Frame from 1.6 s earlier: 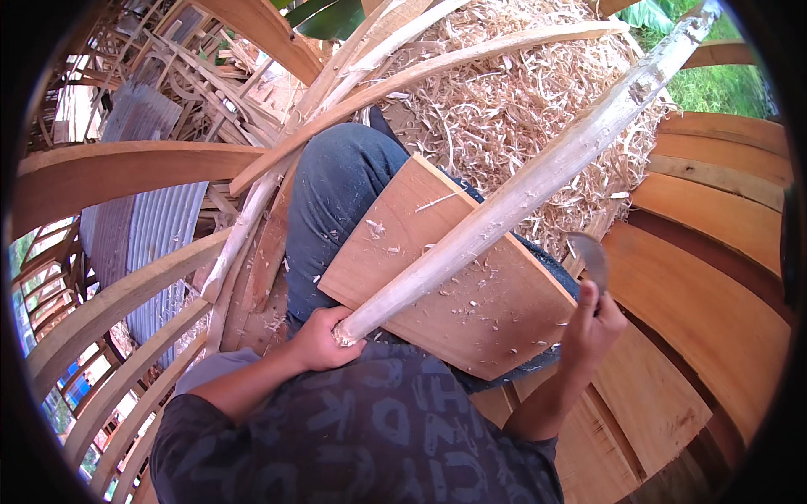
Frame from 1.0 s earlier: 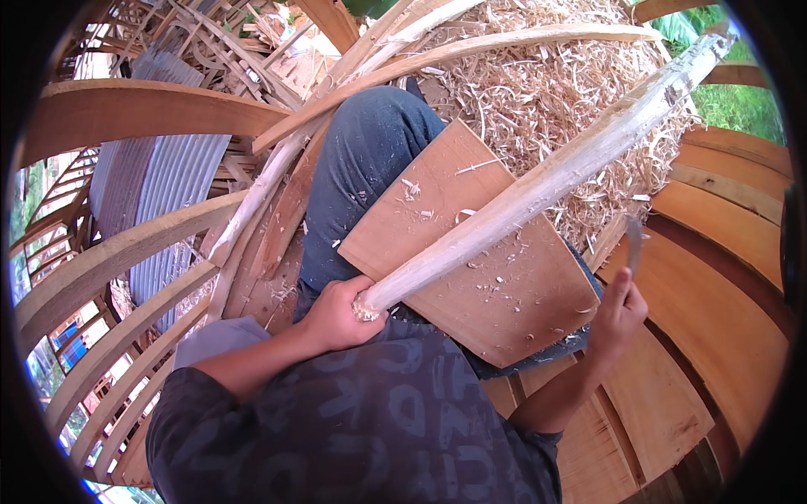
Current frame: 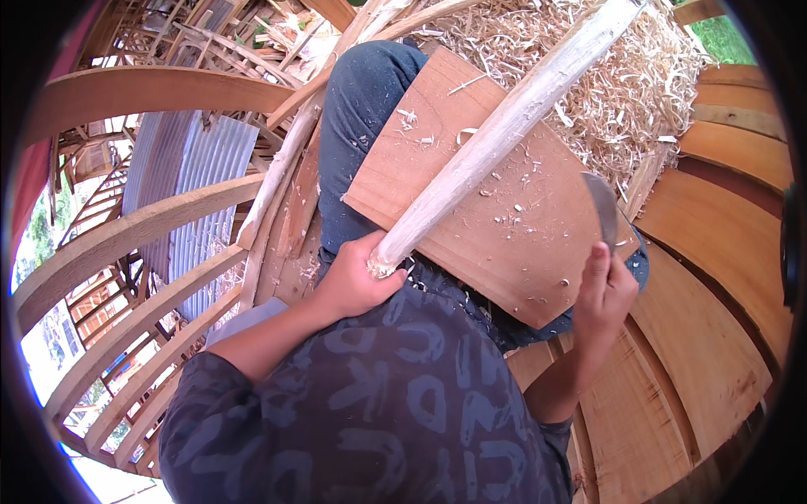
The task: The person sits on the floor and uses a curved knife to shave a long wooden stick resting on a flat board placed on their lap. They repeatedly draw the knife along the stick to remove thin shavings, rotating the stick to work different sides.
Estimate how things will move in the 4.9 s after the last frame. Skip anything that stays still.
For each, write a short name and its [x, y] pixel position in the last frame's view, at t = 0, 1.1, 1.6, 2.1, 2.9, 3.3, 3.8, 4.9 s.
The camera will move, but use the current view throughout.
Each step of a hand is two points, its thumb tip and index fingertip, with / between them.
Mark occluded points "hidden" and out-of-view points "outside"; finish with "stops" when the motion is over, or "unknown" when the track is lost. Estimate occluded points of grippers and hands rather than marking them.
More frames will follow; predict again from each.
long pale wooden stick: [511, 123] [488, 146] [479, 155] [469, 154] [496, 157] [511, 153] [502, 160] [501, 169]
curved knife: [607, 217] [602, 232] [577, 229] [559, 224] [525, 170] [455, 208] [537, 204] [543, 201]
left hand: [406, 272]/[399, 251] [365, 294]/[349, 253] [369, 314]/[338, 262] [358, 293]/[322, 260] [375, 283]/[350, 247] [378, 286]/[354, 249] [380, 291]/[363, 262] [385, 288]/[368, 259]
right hand: [592, 242]/[587, 277] [576, 247]/[570, 274] [560, 248]/[560, 279] [550, 246]/[551, 282] [523, 201]/[550, 239] [475, 227]/[512, 256] [535, 231]/[555, 263] [540, 223]/[563, 259]

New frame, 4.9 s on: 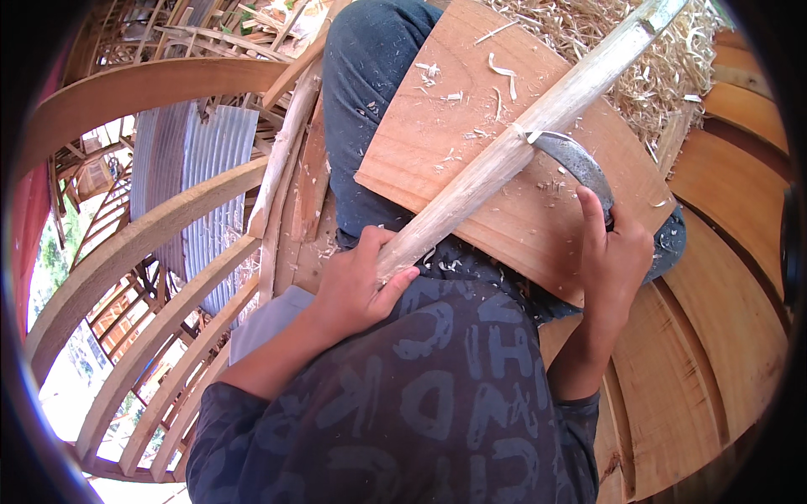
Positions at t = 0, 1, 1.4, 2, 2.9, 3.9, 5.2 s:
long pale wooden stick: [532, 130] [505, 150] [504, 147] [516, 127] [500, 139] [534, 110] [563, 93]
curved knife: [580, 164] [563, 139] [560, 139] [669, 121] [559, 129] [561, 140] [556, 130]
left hand: [414, 272]/[392, 241] [410, 273]/[395, 235] [408, 273]/[391, 235] [405, 274]/[391, 235] [406, 269]/[393, 231] [414, 265]/[395, 224] [417, 259]/[392, 224]
right hand: [579, 189]/[603, 226] [560, 162]/[603, 198] [560, 162]/[593, 199] [664, 145]/[660, 199] [554, 158]/[588, 201] [557, 161]/[604, 203] [548, 154]/[585, 195]

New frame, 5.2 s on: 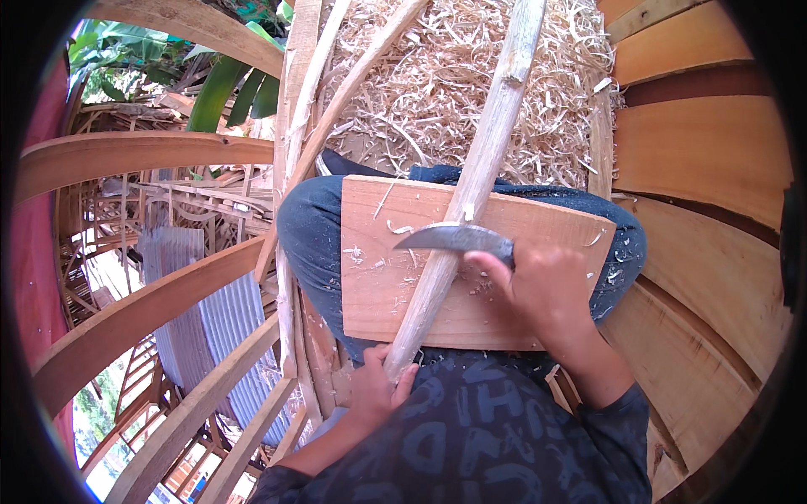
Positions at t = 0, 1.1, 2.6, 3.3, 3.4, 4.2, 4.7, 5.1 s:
long pale wooden stick: [479, 176] [468, 165] [458, 184] [466, 186] [462, 187] [466, 189] [471, 186] [469, 181]
curved knife: [469, 238] [440, 260] [450, 277] [432, 303] [448, 272] [456, 246] [439, 284] [470, 232]
right hand: [466, 268]/[518, 272] [450, 279]/[502, 279] [454, 296]/[507, 292] [437, 326]/[486, 317] [455, 292]/[502, 293] [455, 275]/[507, 276] [443, 305]/[496, 298] [474, 254]/[522, 256]

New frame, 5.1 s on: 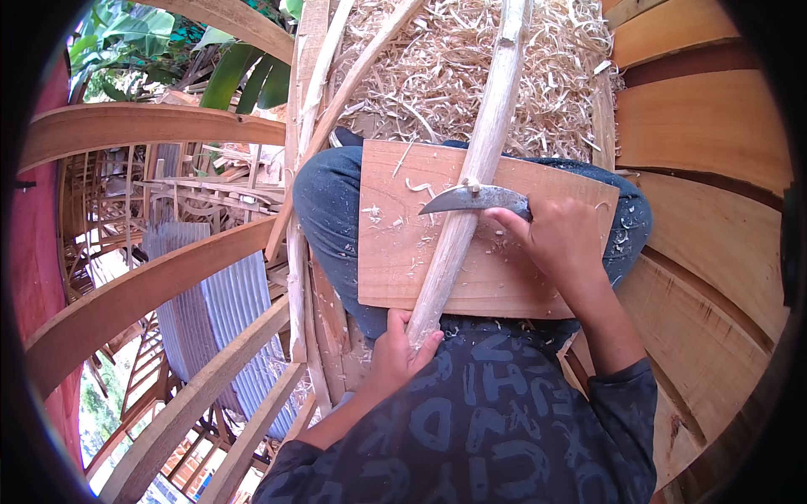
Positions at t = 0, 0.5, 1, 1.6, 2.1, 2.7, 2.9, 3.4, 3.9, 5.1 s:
long pale wooden stick: [483, 154] [484, 150] [481, 141] [477, 141] [471, 144] [461, 153] [460, 166] [467, 211] [471, 253] [501, 259]
curved knife: [487, 198] [467, 227] [501, 166] [480, 174] [534, 182] [550, 203] [548, 218] [566, 249] [502, 315] [524, 294]
left hand: [440, 334]/[415, 321] [442, 332]/[417, 319] [439, 332]/[414, 321] [435, 333]/[412, 323] [426, 336]/[409, 325] [422, 350]/[414, 326] [420, 363]/[423, 334] [444, 385]/[444, 352] [465, 380]/[457, 345] [488, 385]/[485, 352]
right hand: [491, 216]/[536, 222] [473, 248]/[520, 248] [502, 183]/[547, 195] [488, 194]/[530, 203] [534, 200]/[560, 227] [553, 226]/[561, 240] [550, 243]/[559, 253] [561, 266]/[569, 271] [497, 334]/[530, 326] [515, 311]/[566, 306]

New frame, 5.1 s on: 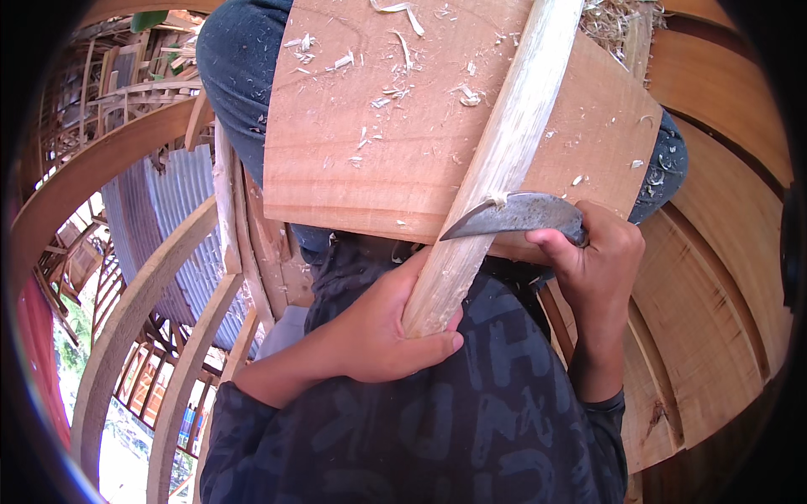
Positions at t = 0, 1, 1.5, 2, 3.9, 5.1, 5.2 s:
long pale wooden stick: [504, 154] [495, 157] [489, 152] [488, 145] stops
curved knife: [527, 212] [505, 200] [461, 246] [502, 182] [484, 182] [467, 212] [477, 176]
right hand: [514, 235]/[580, 242] [495, 231]/[568, 245] [476, 259]/[552, 251] [501, 217]/[574, 227] [495, 216]/[564, 225] [500, 210]/[556, 216] [524, 167]/[575, 192]

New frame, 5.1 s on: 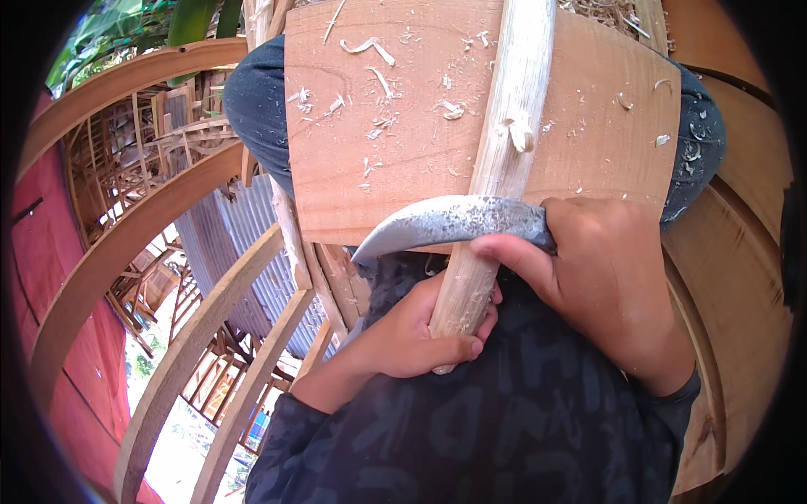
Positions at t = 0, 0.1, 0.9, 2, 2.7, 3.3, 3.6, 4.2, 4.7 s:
long pale wooden stick: [504, 151] [504, 146] [505, 156] [461, 147] [465, 148] [490, 134] [502, 127] [527, 81] [529, 75]
curved knife: [477, 218] [485, 181] [544, 114] [453, 203] [510, 112] [464, 192] [508, 118] [546, 87] [488, 182]
left hand: [482, 349]/[497, 295] [482, 347]/[496, 292] [474, 350]/[491, 295] [422, 359]/[447, 305] [428, 357]/[450, 302] [440, 358]/[459, 305] [443, 357]/[461, 306] [456, 349]/[476, 300] [453, 349]/[474, 302]
right hand: [503, 213]/[578, 210] [524, 165]/[597, 181] [580, 184]/[591, 180] [521, 278]/[515, 264] [551, 244]/[526, 240] [572, 223]/[540, 226] [560, 245]/[533, 247] [593, 190]/[571, 174] [567, 227]/[551, 223]

